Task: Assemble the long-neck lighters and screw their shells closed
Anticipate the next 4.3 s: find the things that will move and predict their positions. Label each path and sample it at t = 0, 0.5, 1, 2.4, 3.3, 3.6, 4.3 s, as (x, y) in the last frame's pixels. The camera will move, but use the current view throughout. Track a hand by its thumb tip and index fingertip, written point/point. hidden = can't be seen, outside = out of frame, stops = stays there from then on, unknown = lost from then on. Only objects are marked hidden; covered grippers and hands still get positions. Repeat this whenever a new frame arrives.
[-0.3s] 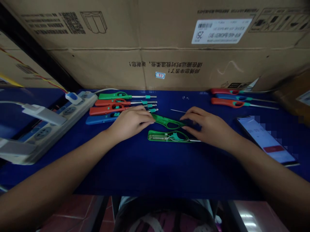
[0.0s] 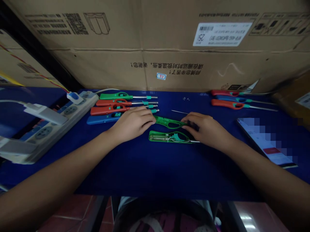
green lighter shell cover: (168, 122) (166, 122) (168, 136) (168, 137) (169, 138) (169, 138) (170, 130)
left hand: (155, 122)/(155, 122) (160, 128)/(164, 118) (160, 142)/(163, 133) (161, 145)/(162, 137) (162, 146)/(162, 139) (162, 147)/(161, 141) (163, 134)/(160, 132)
right hand: (184, 126)/(181, 124) (185, 123)/(185, 125) (189, 142)/(192, 141) (191, 141)/(193, 141) (191, 140)/(193, 140) (191, 139)/(195, 142) (187, 131)/(184, 130)

